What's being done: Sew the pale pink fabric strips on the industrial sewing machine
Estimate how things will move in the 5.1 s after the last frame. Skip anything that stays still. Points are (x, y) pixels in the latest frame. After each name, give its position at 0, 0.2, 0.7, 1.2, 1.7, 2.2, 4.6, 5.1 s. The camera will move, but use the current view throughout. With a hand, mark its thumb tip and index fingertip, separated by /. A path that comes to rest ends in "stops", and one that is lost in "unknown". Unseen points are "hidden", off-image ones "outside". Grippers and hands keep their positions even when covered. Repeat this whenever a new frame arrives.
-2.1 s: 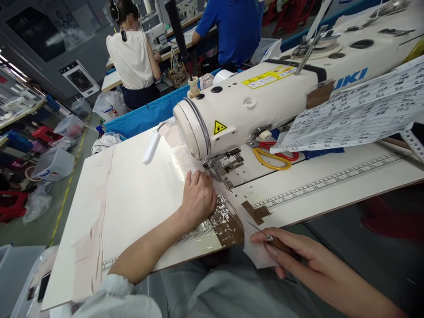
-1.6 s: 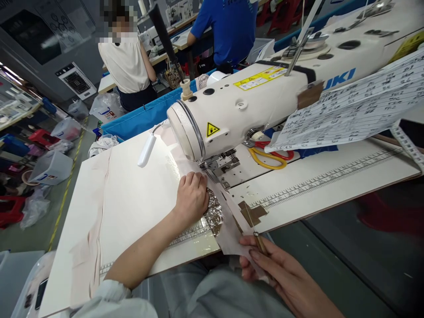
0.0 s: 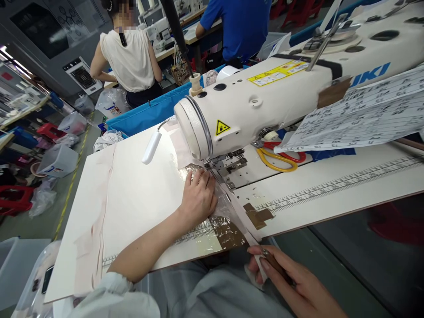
pale pink fabric piece: (233, 215) (238, 222) (224, 249) (225, 214) (225, 213) (224, 214) (247, 250) (239, 231)
wooden-handled awl: (272, 261) (277, 269) (252, 276) (234, 197) (230, 195) (226, 195) (269, 249) (263, 226)
left hand: (213, 190)/(214, 178) (211, 186)/(211, 175) (204, 172)/(205, 173) (207, 170)/(205, 173) (206, 170)/(204, 173) (206, 173)/(205, 172) (206, 188)/(214, 178) (207, 184)/(210, 175)
right hand: (262, 259)/(247, 254) (265, 271)/(250, 254) (250, 275)/(224, 256) (238, 196)/(229, 188) (233, 192)/(225, 183) (230, 192)/(222, 182) (257, 249)/(246, 247) (251, 227)/(243, 221)

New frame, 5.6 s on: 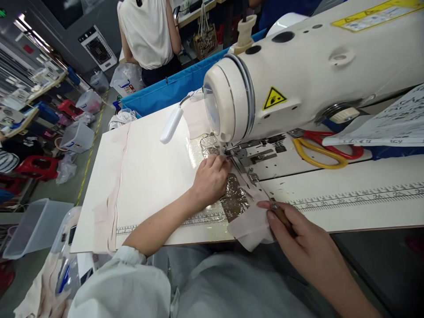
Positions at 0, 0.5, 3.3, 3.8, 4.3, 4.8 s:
pale pink fabric piece: (250, 221) (245, 214) hidden hidden (237, 195) (234, 191)
wooden-handled awl: (279, 214) (271, 204) hidden hidden (267, 196) (256, 186)
right hand: (270, 214)/(260, 206) (263, 202)/(254, 199) unknown

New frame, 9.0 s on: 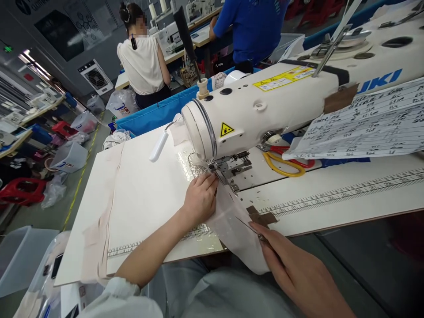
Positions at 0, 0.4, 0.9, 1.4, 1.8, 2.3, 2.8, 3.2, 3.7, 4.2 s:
pale pink fabric piece: (237, 228) (235, 223) (234, 224) (230, 219) (223, 212) (220, 206) (201, 176) (200, 172) (197, 168) (195, 163)
wooden-handled awl: (266, 243) (259, 233) (251, 225) (244, 218) (238, 211) (237, 214) (258, 217) (265, 217) (266, 217) (260, 212)
left hand: (212, 191)/(220, 180) (215, 194)/(219, 179) (218, 198)/(220, 182) (218, 200)/(221, 184) (214, 193)/(215, 178) (215, 193)/(217, 181) (222, 198)/(220, 184) (217, 197)/(220, 184) (222, 198)/(221, 185) (220, 195)/(219, 182)
right hand: (266, 244)/(250, 223) (260, 235)/(246, 217) (253, 227)/(240, 211) (246, 220)/(235, 206) (239, 212)/(230, 201) (240, 216)/(230, 207) (255, 218)/(248, 207) (259, 217)/(252, 206) (260, 217)/(253, 207) (255, 215)/(249, 200)

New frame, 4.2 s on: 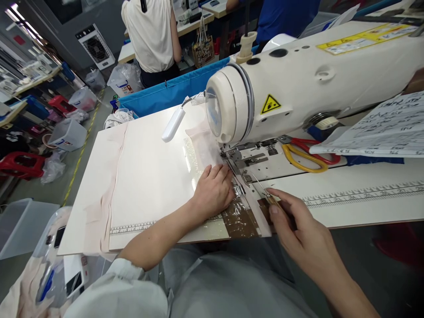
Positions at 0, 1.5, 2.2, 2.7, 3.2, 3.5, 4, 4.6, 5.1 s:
pale pink fabric piece: (207, 148) (203, 128) (205, 139) (172, 163) (172, 163) (172, 160) (177, 162) (186, 154) (164, 173)
wooden-handled awl: (278, 205) (247, 202) (225, 185) (210, 173) (188, 168) (189, 167) (197, 162) (211, 157) (182, 206)
left hand: (232, 185)/(232, 171) (204, 145)/(209, 138) (195, 114)/(196, 116) (182, 194)/(191, 170) (178, 193)/(192, 177) (179, 189)/(188, 183) (179, 190)/(185, 185) (181, 184)/(183, 176) (164, 167)/(173, 164)
right hand: (272, 207)/(265, 192) (243, 201)/(236, 190) unknown

